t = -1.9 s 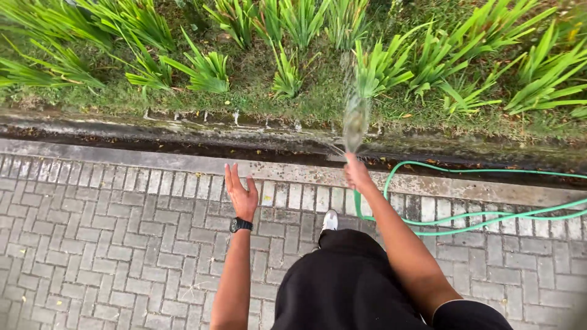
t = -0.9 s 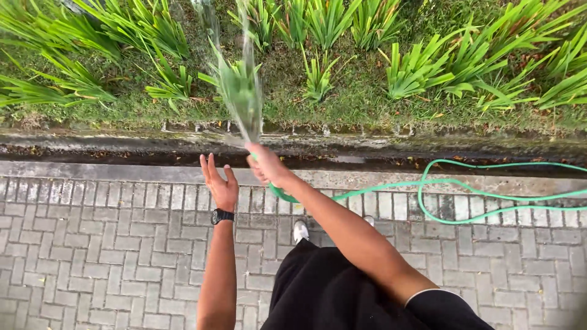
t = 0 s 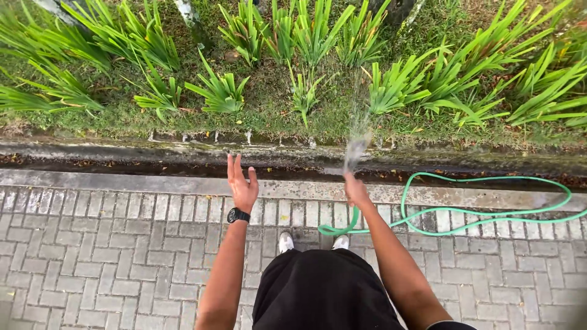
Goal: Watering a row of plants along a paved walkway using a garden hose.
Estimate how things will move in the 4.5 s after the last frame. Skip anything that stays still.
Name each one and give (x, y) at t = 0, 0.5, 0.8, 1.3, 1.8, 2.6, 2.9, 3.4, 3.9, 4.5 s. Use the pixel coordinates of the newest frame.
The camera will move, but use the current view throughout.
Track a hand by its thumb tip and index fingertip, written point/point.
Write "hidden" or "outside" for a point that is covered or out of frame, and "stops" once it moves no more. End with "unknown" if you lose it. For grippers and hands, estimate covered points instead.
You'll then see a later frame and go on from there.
green garden hose: (354, 220) (348, 219) (346, 215) (344, 213) (336, 206) (332, 194) (334, 192) (329, 203) (329, 213) (333, 222)
left hand: (249, 168)/(237, 155) (250, 172)/(237, 159) (250, 175)/(237, 163) (246, 180)/(232, 168) (246, 179)/(232, 165) (244, 174)/(230, 162) (246, 174)/(233, 162) (248, 175)/(235, 162) (256, 181)/(241, 168) (255, 195)/(243, 181)
right hand: (349, 170)/(351, 188) (345, 177)/(347, 194) (343, 173)/(345, 190) (342, 169)/(344, 187) (332, 159)/(336, 176) (333, 148)/(333, 165) (340, 142)/(338, 160) (334, 159)/(333, 176) (330, 169)/(331, 187) (328, 179)/(328, 194)

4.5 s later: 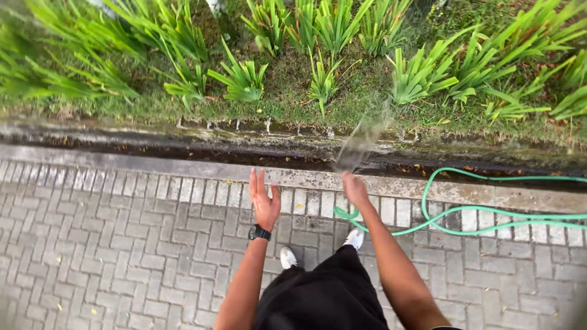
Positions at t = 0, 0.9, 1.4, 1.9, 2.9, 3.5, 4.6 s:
green garden hose: (351, 215) (384, 235) (395, 204) (375, 206) (413, 183) (430, 176) (412, 141)
left hand: (273, 182)/(262, 167) (285, 182)/(277, 167) (311, 170)/(303, 154) (332, 145)/(328, 131) (398, 101)/(420, 83) (374, 94)/(387, 68) (414, 98)/(407, 92)
right hand: (348, 172)/(347, 187) (397, 191)/(393, 209) (414, 157)/(408, 176) (376, 167)/(378, 188) (408, 129)/(405, 151) (423, 127)/(426, 147) (436, 67)/(419, 88)

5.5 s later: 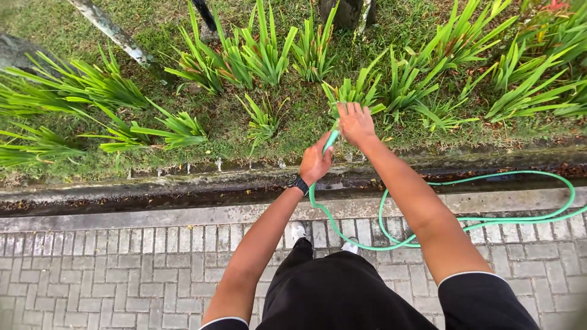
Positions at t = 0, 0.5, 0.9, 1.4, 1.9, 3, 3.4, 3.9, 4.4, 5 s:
green garden hose: (313, 195) (319, 198) (318, 197) (322, 186) (354, 209) (341, 245) (344, 265) (349, 280) (331, 273) (355, 290)
left hand: (330, 148)/(329, 130) (331, 152)/(328, 132) (327, 154)/(322, 135) (330, 151)/(311, 140) (250, 188)/(240, 179) (259, 193)/(252, 185) (231, 237)/(224, 229) (228, 256)/(218, 248) (212, 263)/(201, 255) (204, 271)/(191, 265)
right hand: (340, 123)/(340, 104) (341, 110)/(346, 120) (331, 113)/(328, 119) (334, 124)/(325, 137) (352, 161)/(352, 179) (338, 202)/(341, 217) (334, 216)/(338, 231) (334, 233)/(337, 250) (316, 231)/(319, 246) (300, 239)/(301, 248)

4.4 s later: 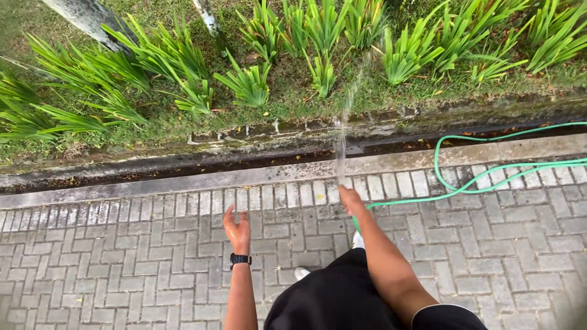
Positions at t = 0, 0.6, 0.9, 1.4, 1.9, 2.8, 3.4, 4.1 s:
green garden hose: (356, 223) (381, 235) (363, 222) (367, 209) (294, 214) (357, 208) (374, 181) (356, 156)
left hand: (243, 213)/(231, 206) (234, 222)/(222, 217) (246, 219)/(234, 209) (227, 233)/(210, 228) (250, 209)/(235, 204) (266, 197)/(253, 192) (275, 195)/(262, 190) (274, 188)/(259, 183)
right hand: (339, 184)/(342, 198) (324, 192)/(325, 201) (310, 186)/(312, 196) (354, 170)/(359, 183) (257, 178)/(271, 186) (342, 162)/(349, 175) (375, 134)/(374, 148) (358, 119)/(361, 132)

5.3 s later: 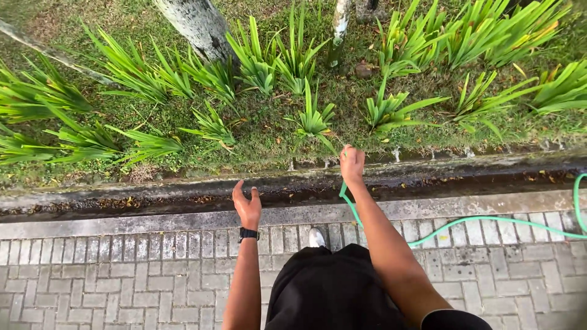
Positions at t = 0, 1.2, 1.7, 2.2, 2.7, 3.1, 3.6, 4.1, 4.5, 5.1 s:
green garden hose: (344, 192) (336, 186) (348, 201) (355, 205) (370, 217) (366, 242) (359, 228) (353, 240) (365, 265) (393, 251)
left hand: (253, 187)/(241, 179) (244, 191)/(232, 184) (246, 189)/(234, 181) (250, 193)/(237, 187) (249, 229)/(235, 223) (265, 256)/(251, 249) (266, 248)/(251, 237) (247, 260)/(233, 249) (249, 277)/(236, 267) (262, 272)/(248, 261)
right hand: (349, 146)/(346, 158) (343, 138)/(341, 151) (356, 153)/(355, 168) (363, 153)/(360, 168) (384, 167)/(377, 180) (375, 196)/(369, 207) (377, 179)/(368, 191) (371, 187)/(364, 197) (362, 215)/(362, 230) (364, 206)/(358, 221)

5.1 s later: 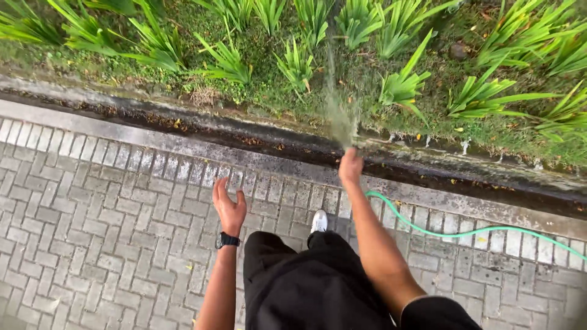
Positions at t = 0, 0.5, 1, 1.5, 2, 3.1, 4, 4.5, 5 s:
green garden hose: (373, 194) (334, 201) (372, 207) (361, 202) (337, 186) (342, 208) (376, 183) (358, 185) (343, 166)
left hand: (237, 191)/(225, 178) (253, 179)/(240, 167) (248, 175)/(235, 165) (254, 176)/(244, 164) (250, 181)/(238, 167) (248, 186)/(234, 173) (246, 185)/(229, 174) (232, 180)/(214, 170) (209, 167)/(192, 157)
right hand: (353, 147)/(345, 163) (291, 147)/(284, 167) (333, 148)/(328, 170) (383, 154)/(373, 166) (357, 131)/(348, 147) (335, 153)/(334, 166) (334, 117)/(333, 137) (284, 117)/(285, 136) (291, 106)/(292, 125)

